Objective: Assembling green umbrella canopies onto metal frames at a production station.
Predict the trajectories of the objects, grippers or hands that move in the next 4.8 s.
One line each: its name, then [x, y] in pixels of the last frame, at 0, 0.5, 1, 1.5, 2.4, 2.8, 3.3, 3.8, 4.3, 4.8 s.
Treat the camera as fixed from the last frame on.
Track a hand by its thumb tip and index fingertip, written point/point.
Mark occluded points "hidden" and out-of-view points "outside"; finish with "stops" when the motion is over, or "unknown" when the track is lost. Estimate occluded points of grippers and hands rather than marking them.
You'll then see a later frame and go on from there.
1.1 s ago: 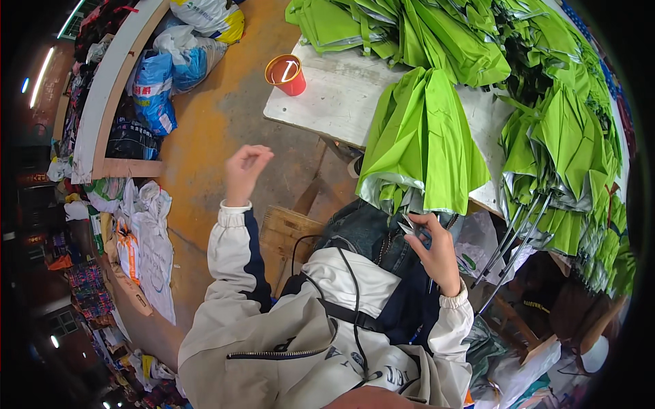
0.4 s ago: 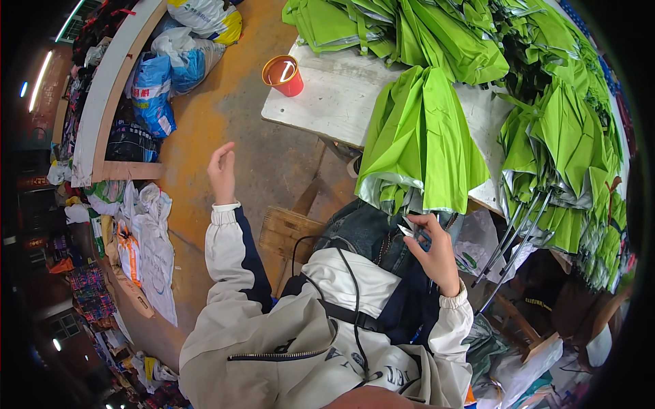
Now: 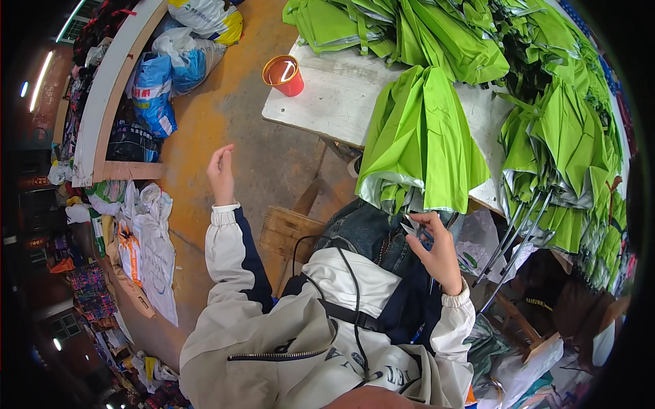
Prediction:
small metal thread snips: [411, 230] [397, 241] [419, 250] [413, 242] [414, 220] [419, 216] [415, 209] stops
left hand: [228, 152]/[231, 146] [369, 214]/[373, 212] [411, 214]/[406, 207] [404, 214]/[405, 205] [400, 212]/[398, 207] [405, 212]/[403, 207] [403, 206]/[403, 198] [402, 208]/[401, 201] stops
right hand: [408, 238]/[414, 218] [391, 251]/[393, 229] [405, 249]/[417, 224] [401, 245]/[410, 217] [412, 230]/[420, 217] [418, 227]/[424, 216] [414, 219]/[420, 212] [410, 217]/[415, 210] stops

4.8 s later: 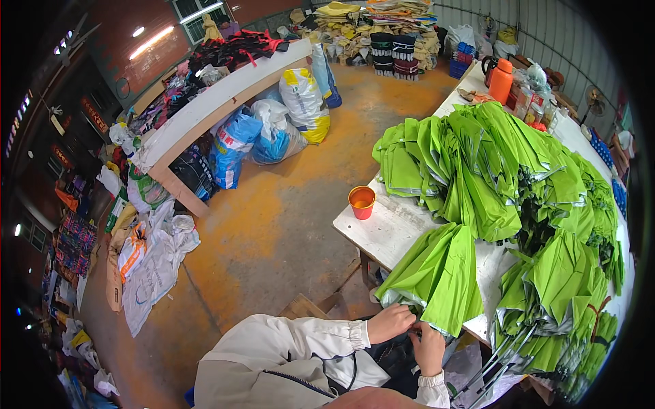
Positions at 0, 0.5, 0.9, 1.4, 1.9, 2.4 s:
left hand: [407, 327]/[406, 323] [404, 325]/[404, 322] [405, 326]/[405, 322] [402, 318]/[401, 315] [356, 269]/[352, 268] [301, 237]/[295, 237]

